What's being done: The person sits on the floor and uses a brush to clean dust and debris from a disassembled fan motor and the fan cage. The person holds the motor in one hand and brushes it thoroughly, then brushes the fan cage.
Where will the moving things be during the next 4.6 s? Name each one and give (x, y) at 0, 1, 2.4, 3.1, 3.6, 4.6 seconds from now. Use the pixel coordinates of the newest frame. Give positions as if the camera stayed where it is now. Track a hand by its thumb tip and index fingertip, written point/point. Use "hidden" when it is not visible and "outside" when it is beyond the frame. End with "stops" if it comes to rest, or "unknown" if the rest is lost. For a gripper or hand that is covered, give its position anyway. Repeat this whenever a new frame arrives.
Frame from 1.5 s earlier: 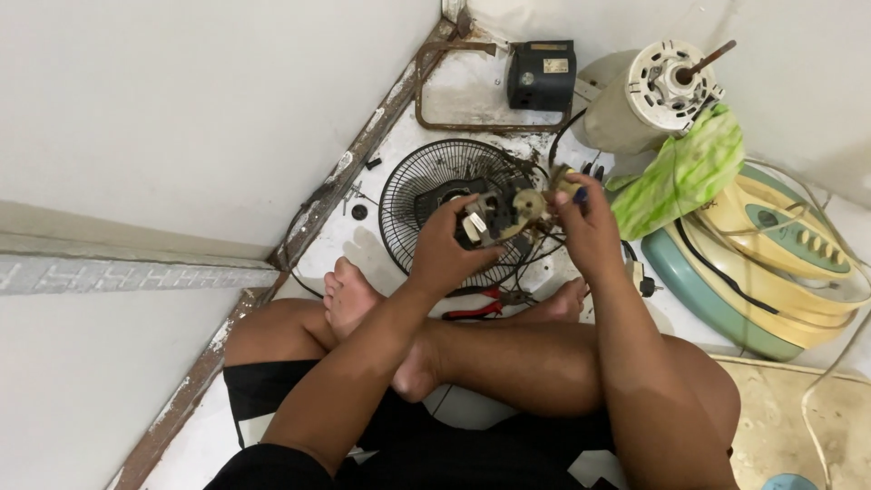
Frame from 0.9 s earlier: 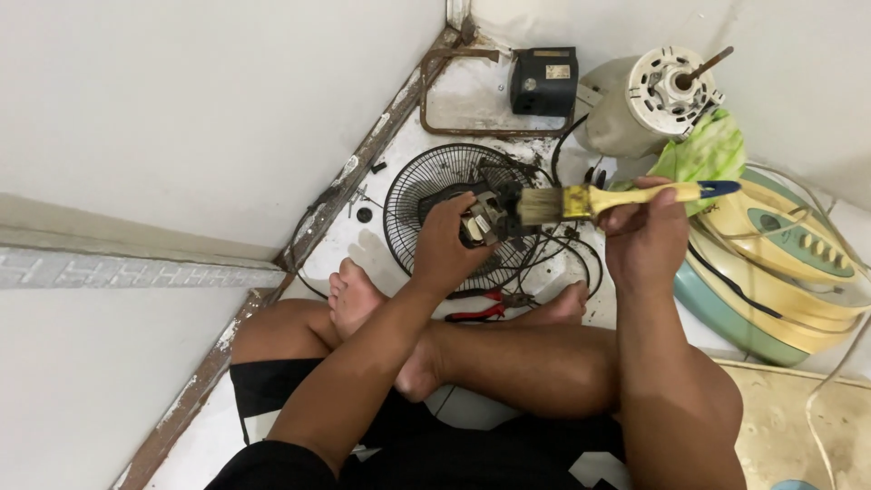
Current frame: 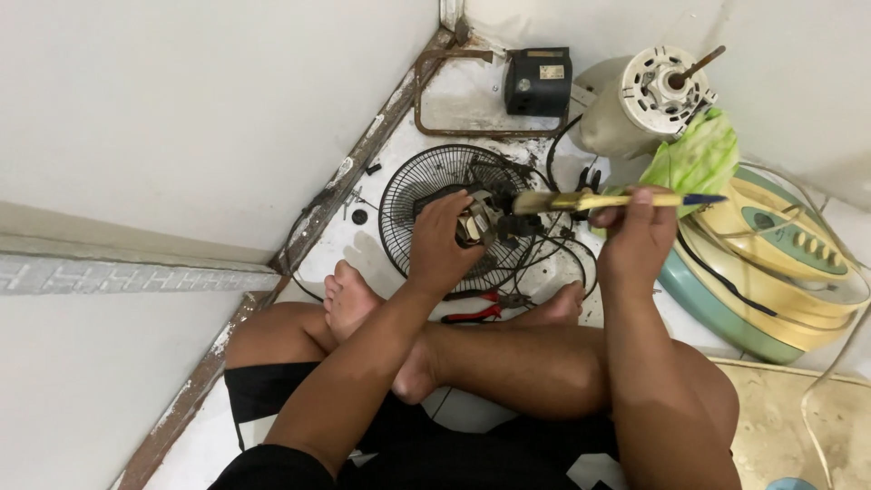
yellow paintbrush with blue tip: (606, 201) (578, 194) (594, 191) (606, 202) (587, 211) (618, 196)
left hand: (486, 240)/(468, 198) (482, 252)/(483, 209) (485, 251)/(477, 206) (487, 234)/(462, 197) (485, 230)/(458, 200) (495, 250)/(469, 202)
right hand: (641, 192)/(632, 192) (578, 205)/(585, 193) (618, 193)/(616, 184) (635, 199)/(628, 192) (602, 205)/(603, 207) (640, 205)/(640, 195)

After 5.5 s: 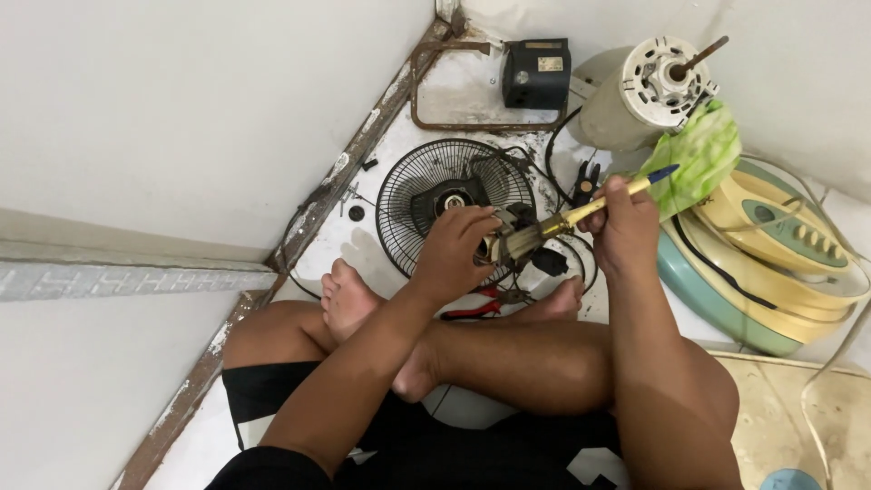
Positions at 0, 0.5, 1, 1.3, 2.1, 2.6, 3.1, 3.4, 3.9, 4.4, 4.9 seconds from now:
small fan motor assembly: (504, 237) (505, 239) (504, 235) (504, 230) (500, 232) (503, 232) (506, 232) (505, 235) (464, 196) (446, 200) (450, 206)
yellow paintbrush with blue tip: (584, 212) (608, 197) (609, 198) (592, 192) (602, 200) (588, 193) (578, 192) (574, 198) (608, 178) (575, 192) (573, 201)
left hand: (491, 269)/(497, 223) (487, 267)/(500, 227) (487, 260)/(494, 220) (482, 253)/(496, 219) (483, 253)/(491, 215) (486, 254)/(494, 217) (484, 256)/(497, 222) (485, 257)/(496, 220) (435, 207)/(454, 186) (402, 192)/(440, 185) (408, 192)/(445, 184)
right hand: (615, 178)/(603, 195) (623, 179)/(625, 189) (633, 183)/(634, 190) (601, 189)/(609, 193) (630, 184)/(627, 190) (613, 183)/(613, 181) (585, 184)/(590, 187) (594, 187)/(598, 187) (656, 183)/(628, 175) (605, 192)/(594, 190) (585, 196)/(583, 197)

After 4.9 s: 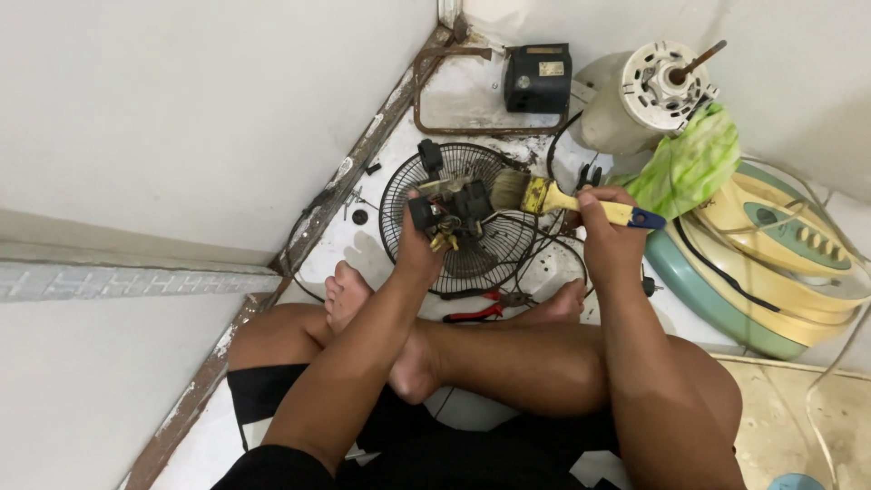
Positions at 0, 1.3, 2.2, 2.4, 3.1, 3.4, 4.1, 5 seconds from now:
small fan motor assembly: (452, 208) (469, 228) (463, 227) (462, 219) (455, 214) (456, 216) (465, 225) (466, 231)
yellow paintbrush with blue tip: (573, 203) (592, 210) (573, 214) (587, 200) (538, 215) (546, 210) (581, 206) (574, 211)
left hand: (410, 194)/(447, 187) (437, 198)/(465, 202) (431, 196)/(462, 203) (425, 197)/(458, 200) (416, 194)/(450, 192) (418, 195)/(450, 194) (429, 198)/(457, 208) (432, 203)/(456, 211)
right hand: (585, 198)/(583, 199) (628, 193)/(617, 202) (604, 192)/(597, 199) (602, 189)/(597, 194) (525, 216)/(529, 210) (521, 219)/(534, 206) (567, 195)/(557, 185) (535, 214)/(548, 201)

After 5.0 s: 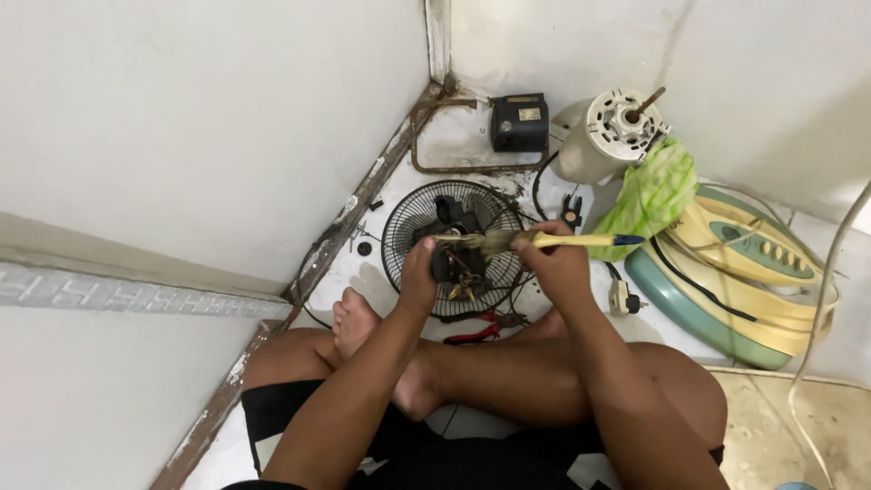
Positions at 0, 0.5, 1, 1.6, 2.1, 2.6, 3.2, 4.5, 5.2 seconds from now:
small fan motor assembly: (459, 263) (449, 278) (445, 248) (451, 244) (442, 240) stops
yellow paintbrush with blue tip: (553, 240) (561, 256) (564, 266) (567, 262) (554, 241) (518, 253) (520, 254) (530, 253) (527, 265)
left hand: (427, 239)/(449, 246) (415, 259)/(442, 266) (411, 244)/(444, 233) (424, 245)/(438, 241) (420, 239)/(436, 244) (406, 233)/(442, 241) (415, 236)/(447, 251) (415, 239)/(450, 257) (421, 241)/(446, 253)
right hand: (519, 244)/(530, 232) (532, 256)/(540, 242) (541, 258)/(537, 243) (539, 253)/(540, 232) (527, 232)/(532, 216) (488, 250)/(497, 223) (500, 248)/(510, 219) (510, 244)/(516, 219) (496, 259)/(494, 239)

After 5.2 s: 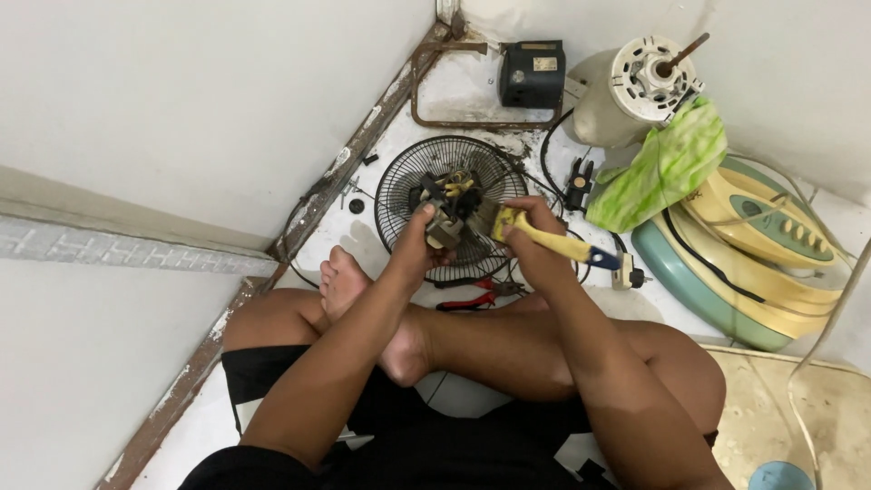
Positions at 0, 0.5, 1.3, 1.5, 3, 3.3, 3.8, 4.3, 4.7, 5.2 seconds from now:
small fan motor assembly: (449, 208) (443, 205) (447, 205) (441, 201) (453, 216) (454, 217) (467, 220) (467, 220) (455, 212) (464, 216)
yellow paintbrush with blue tip: (542, 238) (512, 261) (488, 272) (497, 271) (516, 264) (509, 263) (503, 262) (500, 263) (550, 236) (556, 229)
left hand: (427, 204)/(453, 220) (415, 201)/(448, 213) (419, 202)/(443, 209) (424, 205)/(435, 203) (474, 241)/(436, 199) (471, 241)/(436, 200) (474, 251)/(454, 202) (472, 247)/(452, 201) (469, 237)/(434, 196) (476, 243)/(443, 197)
right hand: (508, 229)/(507, 207) (480, 253)/(483, 222) (470, 269)/(464, 235) (474, 263)/(479, 228) (490, 255)/(491, 219) (490, 263)/(486, 229) (486, 258)/(483, 225) (482, 260)/(479, 227) (522, 226)/(537, 197) (531, 218)/(548, 182)

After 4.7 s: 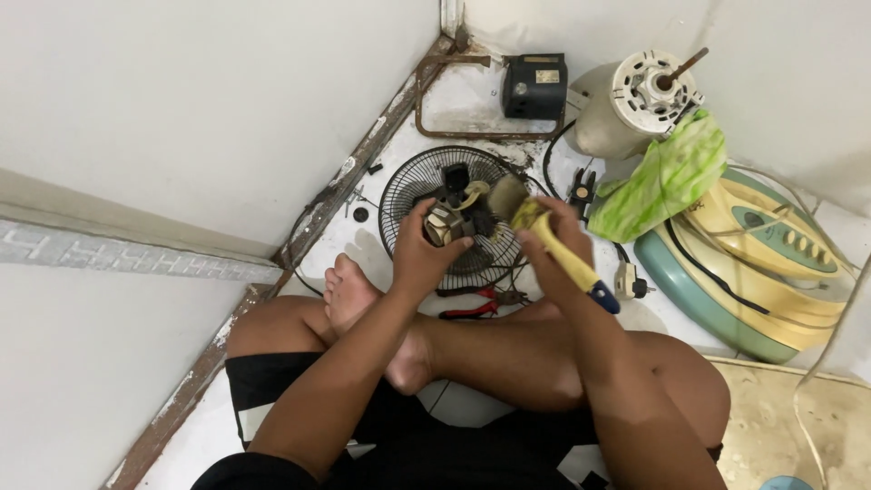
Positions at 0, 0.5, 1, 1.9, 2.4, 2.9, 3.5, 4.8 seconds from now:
yellow paintbrush with blue tip: (550, 241) (555, 234) (563, 218) (553, 219) (566, 220) (583, 214) (572, 217) (557, 228)
left hand: (469, 241)/(435, 201) (476, 248)/(443, 202) (476, 250)/(445, 202) (474, 250)/(444, 203) (473, 249)/(450, 208) (466, 240)/(446, 206) (413, 215)/(454, 213) (438, 218)/(460, 215)
right hand: (522, 231)/(537, 202) (531, 223)/(548, 187) (560, 207)/(557, 203) (534, 213)/(536, 213) (544, 209)/(540, 211) (574, 199)/(568, 201) (557, 203)/(549, 207) (528, 221)/(522, 221)

